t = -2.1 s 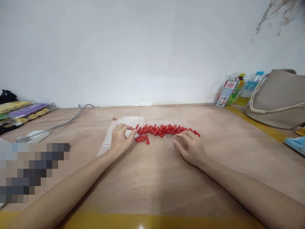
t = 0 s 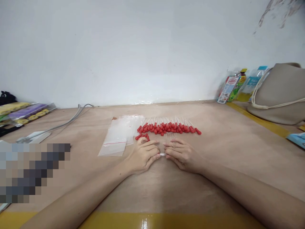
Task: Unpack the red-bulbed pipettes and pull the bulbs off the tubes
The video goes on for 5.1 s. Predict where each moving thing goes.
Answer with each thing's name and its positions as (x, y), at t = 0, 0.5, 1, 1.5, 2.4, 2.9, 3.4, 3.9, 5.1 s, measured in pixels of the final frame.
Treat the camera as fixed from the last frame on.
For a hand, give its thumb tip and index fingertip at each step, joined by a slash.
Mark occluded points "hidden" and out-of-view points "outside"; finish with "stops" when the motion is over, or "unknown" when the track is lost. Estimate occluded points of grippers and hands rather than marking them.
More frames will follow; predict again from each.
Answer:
red pipette bulb: (159, 155) (150, 149) (132, 132) (136, 136) stops
clear pipette tube: (163, 155) (166, 147) (176, 136) (175, 139) hidden hidden hidden hidden hidden
red pipette bulb: hidden hidden hidden (139, 128) (138, 124) (154, 147) (155, 151) (159, 151) (156, 158)
clear pipette tube: hidden hidden hidden hidden (144, 120) (163, 144) (163, 150) (162, 151) (162, 157)
left hand: (159, 155)/(159, 157) (149, 149)/(152, 147) (134, 134)/(133, 131) (136, 133)/(135, 133) (134, 124)/(134, 127) (149, 148)/(151, 148) (156, 156)/(159, 145) (160, 153)/(162, 151) (157, 159)/(157, 159)
right hand: (168, 156)/(164, 155) (174, 149)/(169, 145) (184, 138)/(181, 137) (180, 140)/(176, 138) (175, 140)/(175, 139) (171, 148)/(165, 138) (168, 152)/(163, 148) (166, 154)/(159, 149) (173, 158)/(165, 155)

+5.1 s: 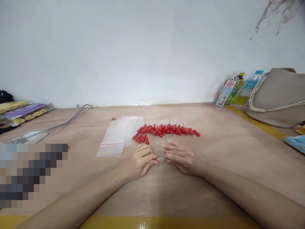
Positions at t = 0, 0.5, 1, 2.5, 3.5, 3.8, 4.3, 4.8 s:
red pipette bulb: (155, 160) (128, 128) hidden hidden hidden hidden hidden hidden
clear pipette tube: (162, 159) (169, 139) (169, 138) hidden hidden hidden hidden hidden
red pipette bulb: hidden hidden hidden hidden (144, 131) (153, 147) (154, 151) (159, 154)
clear pipette tube: hidden hidden hidden hidden (154, 124) (164, 146) (163, 151) (161, 154)
left hand: (156, 161)/(157, 161) (129, 130)/(132, 128) (142, 138)/(143, 138) (155, 124)/(151, 127) (148, 130)/(146, 133) (149, 149)/(149, 148) (154, 155)/(154, 147) (159, 155)/(160, 155)
right hand: (172, 160)/(164, 157) (175, 143)/(169, 138) (173, 140)/(171, 141) (165, 149)/(166, 144) (172, 143)/(172, 130) (167, 155)/(163, 139) (165, 154)/(160, 149) (165, 156)/(159, 153)

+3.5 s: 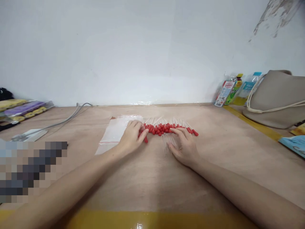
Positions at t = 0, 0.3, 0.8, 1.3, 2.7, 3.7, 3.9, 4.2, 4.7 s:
red pipette bulb: (142, 130) (152, 146) (152, 149) (157, 152) (147, 152) (129, 130) (129, 131) hidden hidden
clear pipette tube: (152, 123) (162, 145) (161, 150) (159, 153) (163, 151) (161, 139) (162, 140) hidden hidden
left hand: (147, 129)/(145, 132) (147, 148)/(148, 147) (153, 153)/(153, 146) (158, 154)/(158, 154) (149, 154)/(149, 155) (132, 129)/(131, 128) (134, 131)/(134, 130) (136, 130)/(135, 130) (141, 127)/(138, 129)
right hand: (170, 142)/(170, 129) (165, 153)/(162, 138) (164, 153)/(159, 148) (163, 155)/(157, 152) (172, 154)/(165, 151) (162, 143)/(162, 145) (161, 141)/(162, 144) (156, 145)/(161, 144) (155, 145)/(161, 141)

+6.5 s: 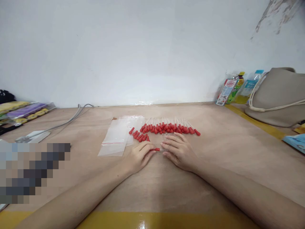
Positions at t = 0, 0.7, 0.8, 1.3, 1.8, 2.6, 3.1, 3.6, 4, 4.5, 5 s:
red pipette bulb: (157, 149) (158, 153) (159, 154) (157, 155) (138, 128) (133, 131) hidden hidden hidden hidden hidden
clear pipette tube: (163, 149) (161, 153) (161, 154) (162, 155) (166, 136) (165, 144) hidden hidden hidden hidden hidden
red pipette bulb: hidden hidden hidden hidden hidden (143, 129) (144, 127) (151, 141) (155, 146) (157, 148) (159, 151)
clear pipette tube: hidden hidden hidden hidden hidden hidden hidden (163, 137) (163, 146) (162, 149) (161, 150)
left hand: (154, 152)/(157, 150) (159, 155)/(162, 152) (159, 156)/(161, 153) (157, 157)/(161, 156) (138, 132)/(142, 126) (139, 129)/(138, 128) (146, 124)/(141, 127) (147, 143)/(147, 144) (151, 149)/(151, 148) (159, 151)/(160, 146) (159, 151)/(161, 151)
right hand: (164, 153)/(160, 147) (165, 156)/(160, 154) (166, 156)/(161, 155) (168, 158)/(162, 157) (173, 141)/(168, 135) (158, 151)/(161, 146) (159, 149)/(161, 143) (176, 141)/(177, 126) (168, 150)/(164, 144) (166, 150)/(165, 150) (166, 153)/(160, 150)

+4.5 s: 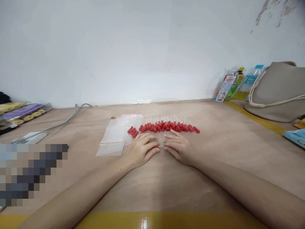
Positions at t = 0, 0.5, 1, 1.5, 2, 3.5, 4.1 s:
red pipette bulb: (156, 147) (158, 149) (156, 152) (155, 152) (137, 128) hidden hidden
clear pipette tube: (162, 148) (161, 149) (160, 152) (161, 152) (162, 140) hidden hidden
red pipette bulb: hidden hidden hidden hidden hidden (141, 126) (152, 143)
left hand: (158, 150)/(159, 145) (159, 150)/(160, 149) (157, 152)/(159, 154) (156, 152)/(160, 154) (137, 132)/(141, 127) (145, 125)/(142, 128) (147, 145)/(148, 145)
right hand: (166, 148)/(165, 148) (166, 151)/(159, 149) (168, 154)/(161, 152) (171, 153)/(163, 152) (169, 141)/(165, 137) (152, 151)/(159, 142) (169, 144)/(166, 133)

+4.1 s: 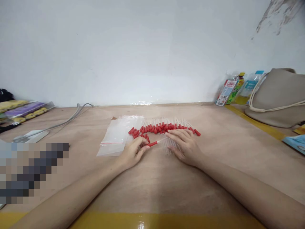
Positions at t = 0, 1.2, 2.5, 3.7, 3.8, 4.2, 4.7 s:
red pipette bulb: (152, 144) (159, 153) (150, 153) (131, 129) (130, 129) hidden hidden
clear pipette tube: (163, 140) (162, 153) (169, 147) (160, 139) (160, 139) hidden hidden
left hand: (147, 146)/(148, 146) (160, 156)/(160, 156) (150, 154)/(151, 155) (132, 128)/(132, 126) (133, 129)/(133, 127) (139, 126)/(137, 127) (140, 123)/(137, 126)
right hand: (170, 146)/(167, 134) (166, 156)/(163, 156) (176, 150)/(172, 148) (156, 146)/(159, 147) (154, 146)/(159, 148) (165, 144)/(166, 141) (172, 142)/(169, 139)

